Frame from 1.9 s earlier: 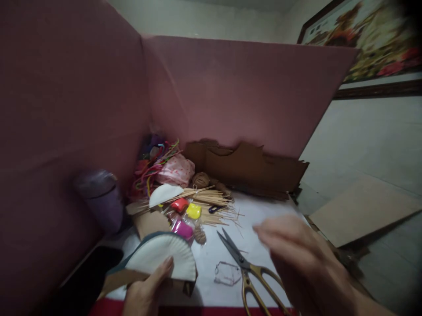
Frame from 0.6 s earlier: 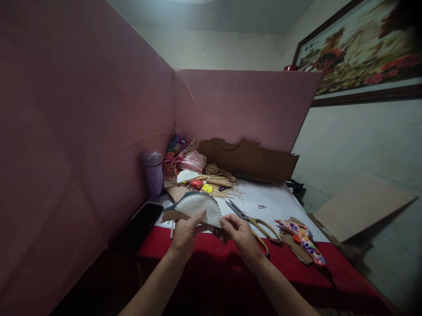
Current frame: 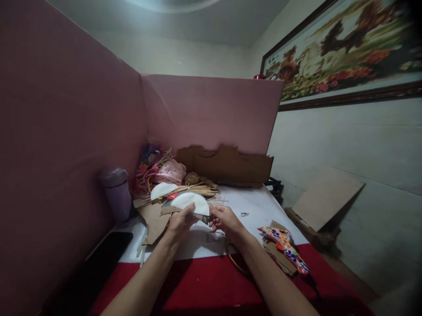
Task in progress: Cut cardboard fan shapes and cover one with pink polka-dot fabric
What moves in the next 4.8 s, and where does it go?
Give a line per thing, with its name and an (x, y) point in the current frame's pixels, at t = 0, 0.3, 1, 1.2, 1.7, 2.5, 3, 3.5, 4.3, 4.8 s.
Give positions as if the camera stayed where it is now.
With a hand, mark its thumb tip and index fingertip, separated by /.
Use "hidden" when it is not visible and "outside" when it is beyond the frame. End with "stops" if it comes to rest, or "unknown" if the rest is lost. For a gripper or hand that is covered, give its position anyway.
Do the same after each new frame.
right hand: (208, 206)/(208, 216) (207, 211)/(209, 220) (206, 213)/(209, 220) (206, 214)/(210, 220) (205, 215)/(210, 221) (207, 215)/(212, 221) (207, 216)/(212, 221) (206, 215)/(210, 221) (205, 217)/(211, 224) (204, 218)/(211, 224)

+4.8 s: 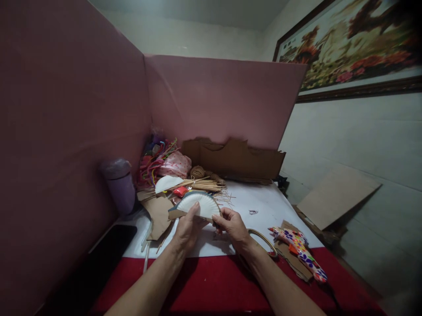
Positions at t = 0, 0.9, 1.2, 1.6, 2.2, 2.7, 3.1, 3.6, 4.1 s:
right hand: (212, 215)/(219, 221) (220, 206)/(215, 219) (215, 212)/(218, 221) stops

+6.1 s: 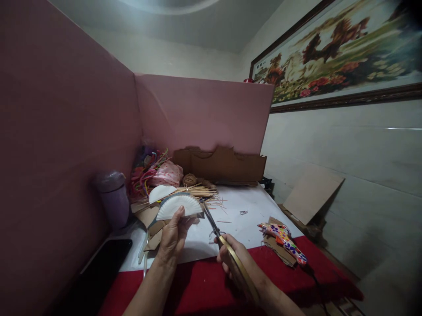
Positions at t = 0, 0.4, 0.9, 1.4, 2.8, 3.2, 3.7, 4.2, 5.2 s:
white paper plate half with cardboard backing: (179, 206) (180, 207) (181, 207) (180, 206) (178, 208) (178, 208) (180, 208) (184, 208) (188, 211)
gold-handled scissors: (222, 240) (221, 239) (219, 238) (218, 236) (215, 234) (215, 235) (217, 237) (220, 235) (225, 234)
left hand: (184, 208)/(183, 208) (186, 208)/(185, 210) (186, 209)/(184, 209) (185, 209)/(183, 210) (183, 209)/(182, 210) (184, 209)/(182, 210) (185, 210)/(183, 211) (189, 211)/(188, 214) (195, 214)/(191, 218)

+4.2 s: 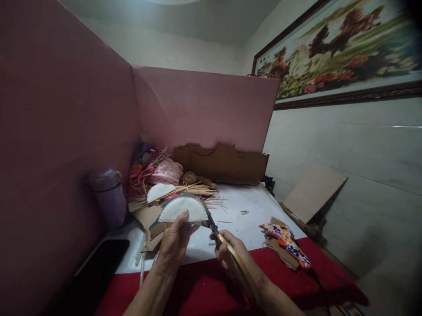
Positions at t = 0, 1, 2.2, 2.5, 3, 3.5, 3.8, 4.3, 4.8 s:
white paper plate half with cardboard backing: (183, 209) (188, 212) (193, 210) (198, 205) (196, 211) (198, 215) (198, 218) (201, 223) (201, 224)
gold-handled scissors: (221, 238) (226, 237) (231, 234) (229, 221) (226, 227) (227, 229) stops
left hand: (189, 212)/(187, 215) (195, 215)/(191, 219) (200, 214)/(200, 217) (203, 206)/(202, 209) (200, 213)/(200, 217) (201, 218)/(201, 221) (200, 221)/(199, 224) (203, 227)/(204, 227) (204, 226)/(204, 228)
right hand: (215, 238)/(212, 240) (226, 241)/(217, 243) (232, 236)/(223, 237) (228, 217)/(221, 225) (220, 231)/(218, 233) (224, 235)/(220, 234) (227, 237)/(224, 240) (231, 232)/(226, 238) (227, 232)/(223, 235)

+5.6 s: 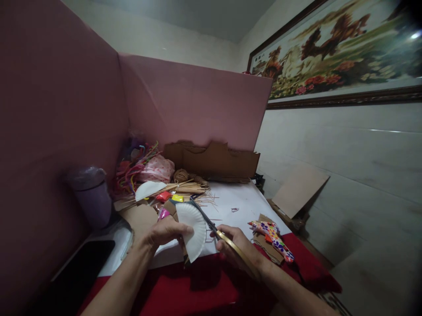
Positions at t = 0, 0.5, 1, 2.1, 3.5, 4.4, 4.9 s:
white paper plate half with cardboard backing: (191, 228) (193, 232) (190, 236) (188, 244) (186, 251) (187, 254) (187, 255)
left hand: (192, 231)/(195, 226) (192, 236)/(194, 234) (187, 240)/(192, 237) (185, 251)/(192, 243) (183, 258)/(189, 250) (185, 262)/(193, 251) (185, 264)/(193, 252)
right hand: (214, 242)/(216, 240) (214, 235)/(215, 241) (214, 249)/(216, 246) (210, 256)/(216, 249) (218, 246)/(213, 241) (212, 246)/(209, 243) (210, 255)/(214, 245)

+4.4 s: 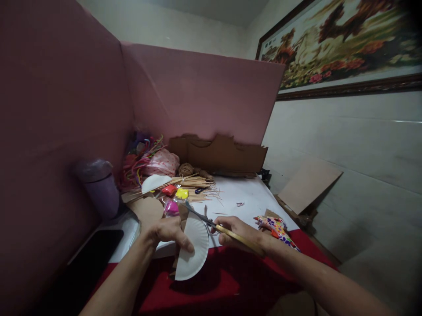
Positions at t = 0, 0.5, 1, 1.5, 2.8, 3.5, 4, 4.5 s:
white paper plate half with cardboard backing: (192, 246) (192, 246) (192, 246) (191, 237) (211, 200) (209, 204) (198, 203) (192, 203)
gold-handled scissors: (218, 227) (220, 230) (220, 227) (241, 215) (235, 197) (235, 203) (226, 204) (219, 202)
left hand: (190, 253)/(198, 243) (190, 255)/(198, 244) (191, 255)/(198, 242) (187, 244)/(193, 235) (196, 208)/(201, 202) (202, 205)/(200, 203) (203, 204)/(202, 201) (198, 202)/(197, 199)
right hand: (217, 239)/(214, 236) (214, 248)/(219, 238) (216, 245)/(217, 232) (243, 225)/(235, 223) (223, 197)/(225, 196) (222, 202)/(226, 200) (212, 205)/(220, 203) (205, 204)/(214, 202)

